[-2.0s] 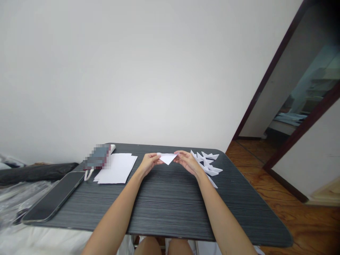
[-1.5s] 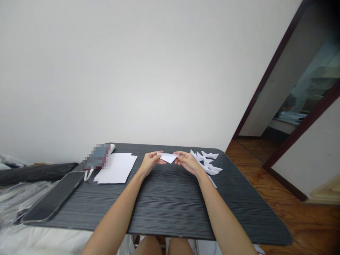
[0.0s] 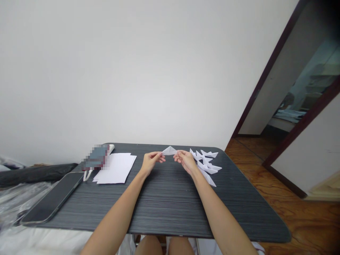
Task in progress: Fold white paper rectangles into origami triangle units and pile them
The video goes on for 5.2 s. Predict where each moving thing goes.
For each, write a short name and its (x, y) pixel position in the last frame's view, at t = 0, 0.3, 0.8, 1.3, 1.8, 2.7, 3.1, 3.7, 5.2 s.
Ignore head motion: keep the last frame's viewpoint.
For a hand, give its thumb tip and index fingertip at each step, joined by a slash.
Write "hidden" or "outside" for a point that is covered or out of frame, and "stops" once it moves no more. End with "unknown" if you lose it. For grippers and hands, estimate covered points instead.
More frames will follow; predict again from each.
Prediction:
left hand: (161, 154)/(164, 154) (160, 152)/(160, 152) (158, 151)/(156, 153) (158, 151)/(158, 149) (159, 152)/(158, 151) (158, 153)/(156, 149) (160, 153)/(159, 152) (162, 156)/(162, 155) (163, 158)/(163, 163)

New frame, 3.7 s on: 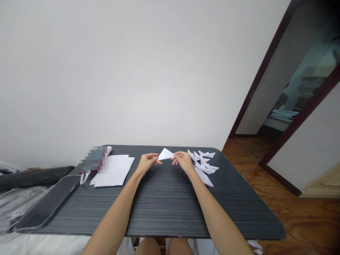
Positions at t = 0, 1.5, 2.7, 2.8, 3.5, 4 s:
white folded origami paper: (166, 154) (166, 156) (167, 156) (167, 156) (164, 157) (167, 162)
left hand: (160, 157)/(160, 156) (160, 159)/(160, 164) (167, 158)/(166, 151) (166, 158)/(166, 151) (160, 155)/(164, 155) (168, 162)/(166, 155)
right hand: (173, 154)/(173, 156) (175, 155)/(175, 157) (167, 157)/(164, 158) (167, 157)/(164, 159) (170, 156)/(165, 155) (169, 156)/(167, 159)

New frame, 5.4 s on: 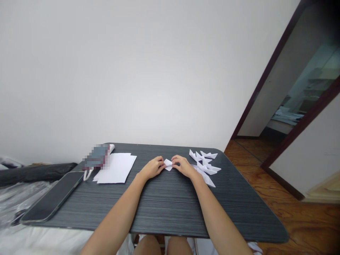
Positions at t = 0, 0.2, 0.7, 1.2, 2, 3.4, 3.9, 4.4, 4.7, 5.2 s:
left hand: (166, 166)/(167, 168) (164, 164)/(166, 166) (162, 164)/(163, 165) (161, 162)/(161, 165) (165, 163)/(163, 166) (164, 164)/(164, 165) (159, 163)/(161, 163) (158, 164)/(163, 162) (162, 163)/(163, 162) (164, 161)/(164, 162)
right hand: (174, 165)/(173, 167) (173, 165)/(172, 166) (173, 164)/(173, 166) (170, 161)/(173, 164) (169, 166)/(170, 166) (168, 165)/(169, 166) (167, 167)/(170, 166) (171, 166)/(168, 165) (167, 166)/(167, 163) (170, 161)/(168, 162)

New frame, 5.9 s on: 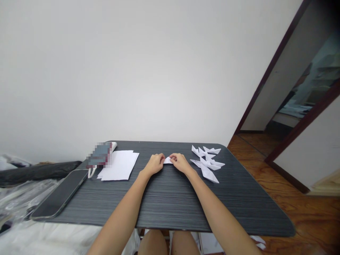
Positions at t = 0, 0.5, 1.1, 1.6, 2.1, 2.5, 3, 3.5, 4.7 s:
white folded origami paper: (168, 161) (168, 162) (167, 162) (168, 162) (170, 157) (167, 159) (169, 157) (167, 153) (172, 156)
left hand: (164, 159)/(165, 160) (164, 161)/(166, 161) (164, 162)/(165, 161) (165, 162)/(168, 160) (168, 158)/(169, 158) (168, 158)/(168, 160) (169, 158)/(170, 159) (165, 153)/(167, 152) (174, 159)/(173, 165)
right hand: (170, 160)/(168, 159) (171, 160)/(168, 159) (172, 161)/(169, 159) (179, 161)/(171, 157) (171, 156)/(171, 162) (169, 158)/(168, 163) (170, 156)/(168, 159) (171, 153)/(167, 152) (174, 150)/(172, 155)

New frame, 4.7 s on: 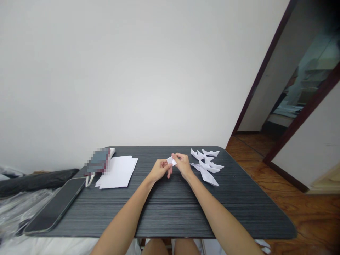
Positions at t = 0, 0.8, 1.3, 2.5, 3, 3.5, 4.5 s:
left hand: (173, 163)/(173, 169) (166, 160)/(169, 159) (166, 159)/(169, 158) (168, 162)/(168, 161) (168, 164)/(169, 156) (169, 161)/(170, 162) (173, 168)/(173, 173)
right hand: (172, 154)/(171, 159) (168, 160)/(165, 162) (169, 158)/(167, 160) (169, 164)/(167, 160) (170, 162)/(168, 162) (170, 160)/(169, 161) (168, 162)/(169, 165)

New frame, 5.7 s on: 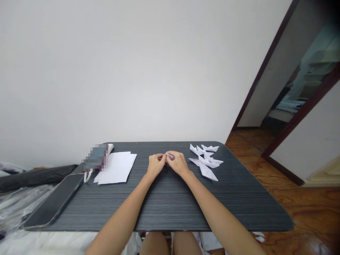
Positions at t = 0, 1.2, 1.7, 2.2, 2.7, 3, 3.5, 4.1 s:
left hand: (166, 155)/(168, 158) (166, 160)/(165, 158) (167, 158)/(169, 154) (167, 156)/(166, 147) (168, 156)/(168, 154) (164, 151)/(168, 153) (168, 159)/(169, 163) (164, 154)/(167, 156)
right hand: (168, 156)/(165, 155) (172, 160)/(172, 157) (171, 157)/(171, 156) (171, 154)/(170, 150) (170, 155)/(169, 157) (174, 151)/(170, 155) (170, 158)/(169, 160) (174, 154)/(169, 155)

